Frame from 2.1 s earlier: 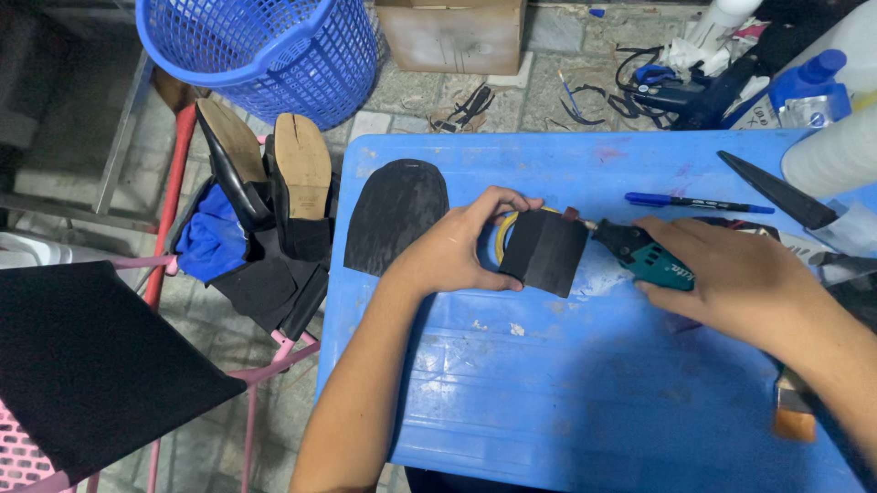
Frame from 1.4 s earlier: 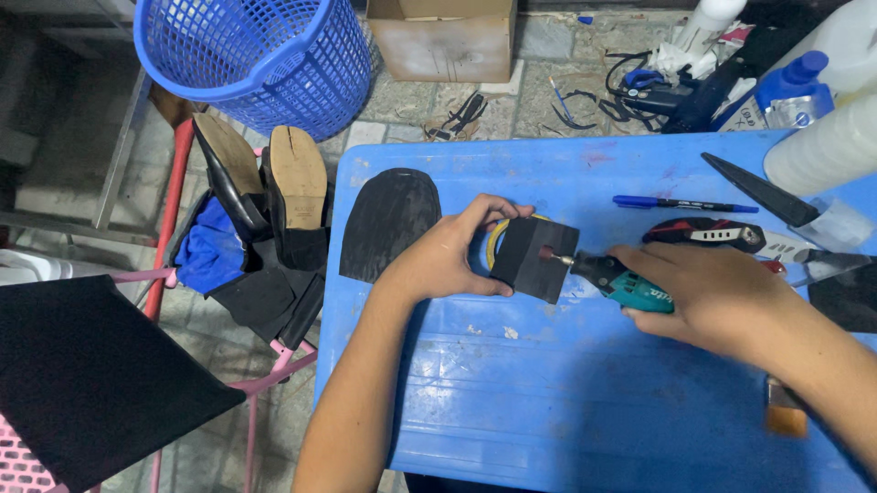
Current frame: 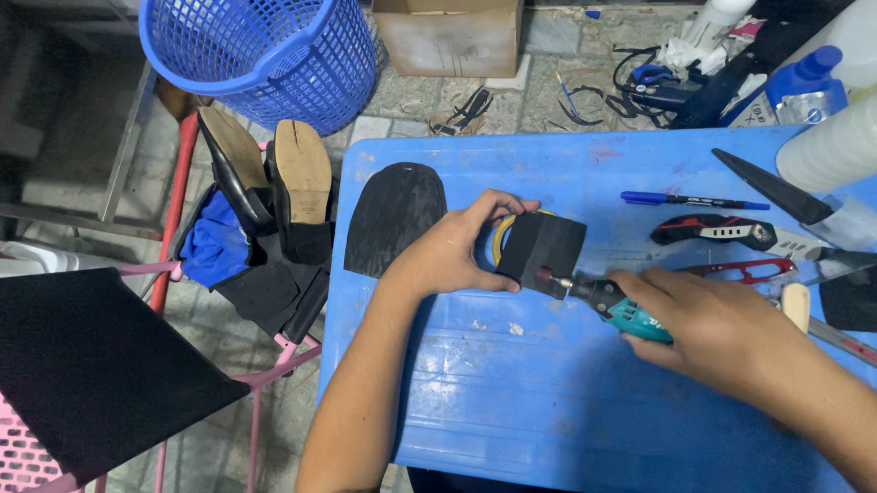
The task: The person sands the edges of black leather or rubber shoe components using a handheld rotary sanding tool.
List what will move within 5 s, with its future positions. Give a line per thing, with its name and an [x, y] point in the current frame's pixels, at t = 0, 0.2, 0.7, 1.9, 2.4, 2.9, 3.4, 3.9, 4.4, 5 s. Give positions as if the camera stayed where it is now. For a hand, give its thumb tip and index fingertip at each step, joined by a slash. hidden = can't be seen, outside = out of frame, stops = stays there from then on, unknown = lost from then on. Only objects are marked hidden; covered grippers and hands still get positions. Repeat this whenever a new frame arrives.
teal rotary sanding tool: [633, 316] [633, 327] [649, 299] [634, 309] [636, 301] [682, 296] [678, 305] [650, 303] [644, 294] [640, 301]
black square rubber piece: [543, 253] [542, 253] [540, 252] [541, 255] [542, 253] [520, 248] [505, 230] [526, 245] [530, 252] [532, 252]
left hand: [514, 294]/[522, 211] [514, 295]/[522, 211] [512, 294]/[520, 212] [512, 295]/[522, 211] [517, 295]/[521, 211] [508, 221]/[503, 204] [513, 255]/[518, 224] [520, 229]/[533, 221] [505, 215]/[531, 227] [508, 216]/[532, 230]
right hand: [637, 346]/[618, 275] [633, 357]/[615, 286] [643, 331]/[634, 254] [632, 337]/[617, 265] [629, 332]/[617, 254] [666, 300]/[641, 270] [688, 298]/[632, 257] [641, 336]/[623, 261] [627, 331]/[615, 242] [627, 338]/[604, 248]

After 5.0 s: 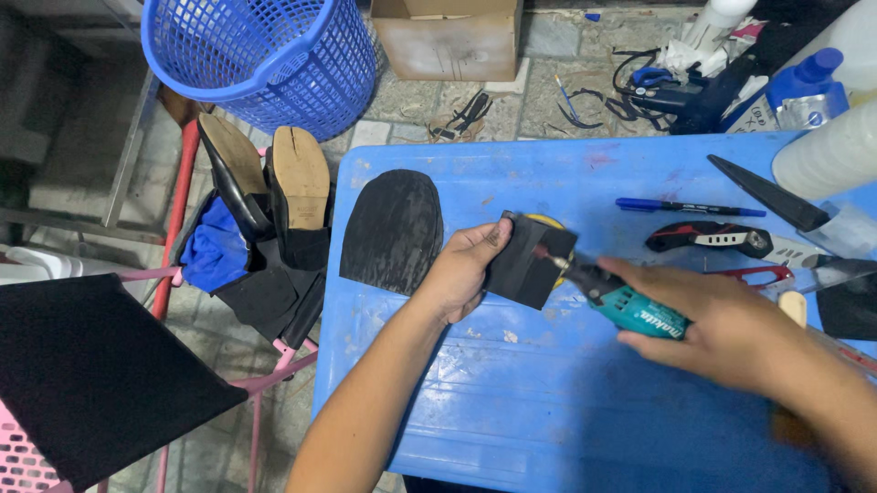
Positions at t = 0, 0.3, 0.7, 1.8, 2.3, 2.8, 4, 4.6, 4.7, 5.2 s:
teal rotary sanding tool: [637, 310] [637, 314] [634, 318] [635, 307] [643, 296] [633, 299] [628, 319] [631, 335] [659, 326] [679, 306]
black square rubber piece: [529, 260] [529, 260] [528, 261] [531, 262] [530, 261] [531, 262] [534, 261] [536, 249] [534, 248] [541, 242]
left hand: [504, 225]/[529, 238] [503, 223]/[530, 236] [503, 223]/[530, 236] [509, 223]/[535, 238] [510, 224]/[534, 238] [511, 227]/[536, 235] [509, 224]/[535, 237] [500, 220]/[531, 230] [508, 221]/[529, 217] [538, 258]/[521, 192]
right hand: [625, 347]/[601, 257] [625, 346]/[599, 257] [628, 352]/[599, 263] [621, 340]/[602, 252] [627, 333]/[614, 246] [619, 333]/[607, 247] [622, 347]/[595, 266] [627, 370]/[593, 287] [652, 364]/[628, 276] [666, 343]/[640, 253]

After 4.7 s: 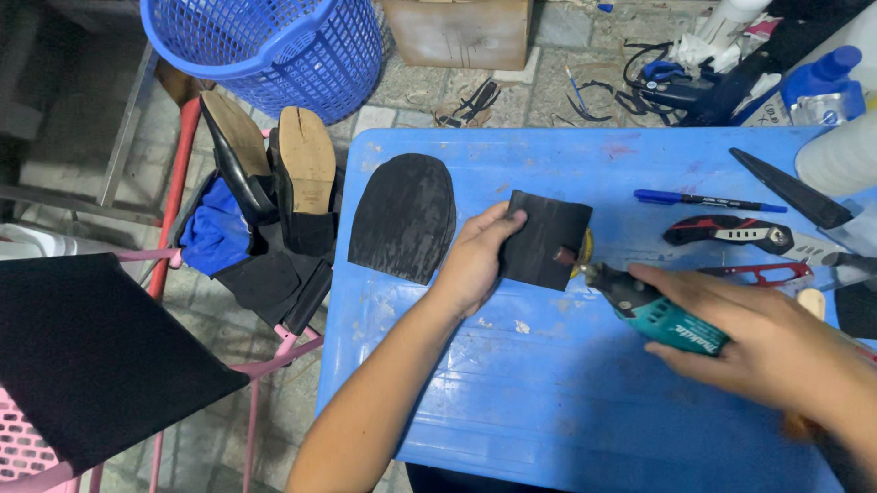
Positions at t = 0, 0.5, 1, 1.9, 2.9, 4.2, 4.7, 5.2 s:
teal rotary sanding tool: [671, 320] [692, 301] [665, 295] [654, 314] [656, 331] [677, 307] [669, 315] [658, 318]
black square rubber piece: [545, 240] [555, 233] [550, 248] [551, 252] [550, 251] [508, 239] [521, 241] [533, 237]
yellow tape roll: [556, 244] [556, 244] [536, 248] [535, 250] hidden [541, 231] stops
left hand: [520, 212]/[541, 208] [550, 249]/[536, 182] [549, 231]/[527, 202] [549, 221]/[543, 205] [546, 218]/[539, 204] [513, 262]/[501, 226] [523, 250]/[522, 232] [513, 219]/[530, 211]
right hand: [663, 358]/[641, 270] [677, 338]/[653, 248] [658, 329]/[618, 240] [667, 351]/[617, 261] [665, 366]/[614, 282] [664, 339]/[656, 256] [654, 352]/[629, 264] [642, 354]/[626, 274]

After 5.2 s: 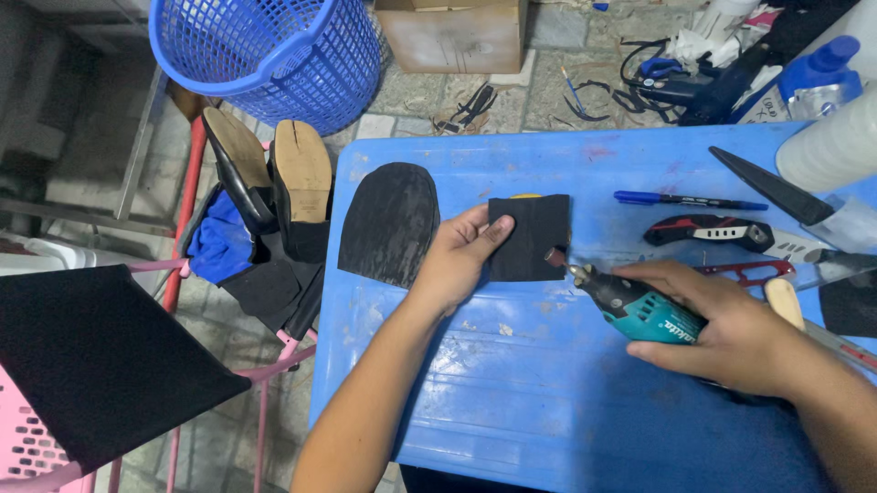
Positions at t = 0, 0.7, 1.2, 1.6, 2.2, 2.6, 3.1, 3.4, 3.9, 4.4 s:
teal rotary sanding tool: [654, 318] [638, 334] [646, 325] [653, 326] [643, 337] [632, 334] [666, 312] [647, 328] [653, 320] [663, 311]
black square rubber piece: [528, 238] [544, 250] [539, 244] [542, 259] [550, 262] [554, 265] [547, 268] [545, 267] [541, 262] [553, 277]
left hand: [507, 221]/[525, 212] [517, 225]/[538, 228] [512, 216]/[536, 219] [523, 227]/[539, 236] [521, 227]/[542, 240] [525, 228]/[540, 241] [518, 234]/[540, 247] [520, 232]/[540, 242] [513, 224]/[537, 232] [533, 236]/[560, 247]
right hand: [638, 354]/[622, 274] [624, 373]/[600, 292] [621, 360]/[598, 271] [634, 362]/[611, 276] [629, 374]/[598, 290] [614, 371]/[588, 285] [644, 350]/[635, 262] [629, 366]/[607, 278] [639, 355]/[616, 270] [636, 339]/[631, 258]

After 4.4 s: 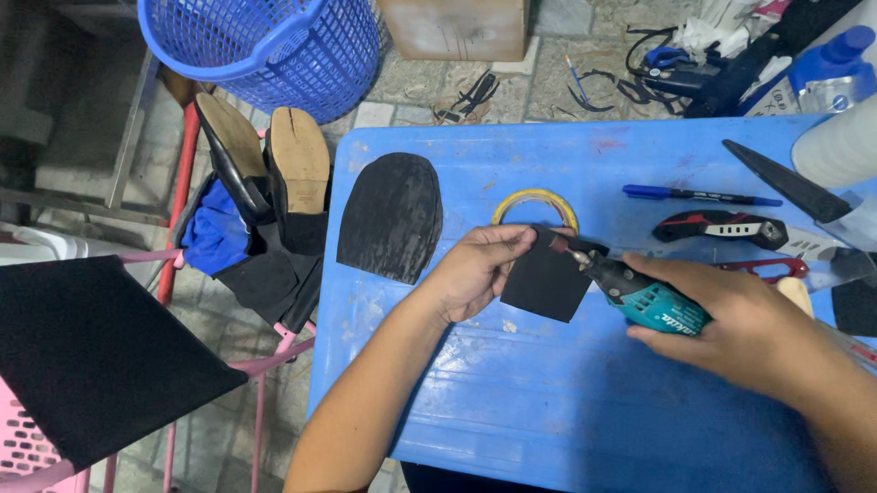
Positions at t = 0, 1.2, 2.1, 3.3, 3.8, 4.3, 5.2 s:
teal rotary sanding tool: [663, 308] [660, 296] [652, 324] [648, 322] [647, 326] [649, 339] [701, 241]
black square rubber piece: [552, 274] [562, 258] [554, 252] [554, 246] [554, 238] [545, 234] [453, 163]
left hand: [532, 233]/[559, 243] [555, 275]/[568, 239] [523, 224]/[549, 235] [522, 217]/[550, 225] [513, 215]/[548, 204] [503, 208]/[536, 202] [429, 135]/[431, 128]
right hand: [636, 337]/[632, 254] [633, 328]/[640, 243] [632, 356]/[614, 272] [633, 355]/[609, 273] [632, 360]/[607, 278] [637, 376]/[605, 293] [697, 242]/[649, 183]

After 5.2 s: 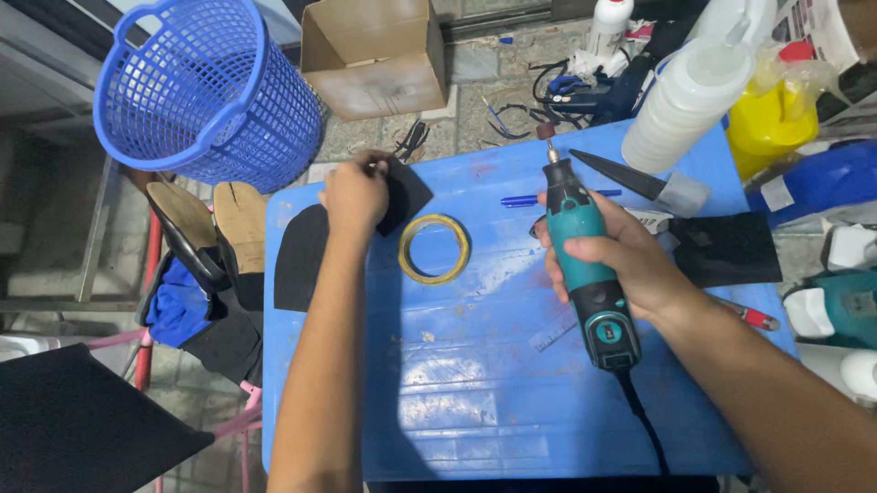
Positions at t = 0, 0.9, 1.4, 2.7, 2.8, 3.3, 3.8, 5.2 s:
teal rotary sanding tool: [581, 246] [634, 285] [758, 323] [614, 317] [610, 318] [595, 283] [613, 290] [619, 327]
black square rubber piece: [401, 192] [378, 247] stops
black textured square rubber piece: [718, 251] [718, 251] [718, 251] [718, 251] [718, 251] [718, 251] [494, 295] [491, 287]
left hand: [384, 169]/[386, 163] [564, 327]/[563, 301] [656, 330]/[668, 331] [583, 381]/[580, 360] [586, 366]/[583, 351] [568, 392]/[558, 321] [511, 319]/[446, 259] [479, 274]/[491, 263]
right hand: [571, 247]/[543, 201] [647, 306]/[578, 215] [812, 358]/[702, 231] [623, 325]/[568, 246] [615, 324]/[567, 242] [595, 245]/[601, 217] [592, 277]/[596, 248] [594, 362]/[589, 288]

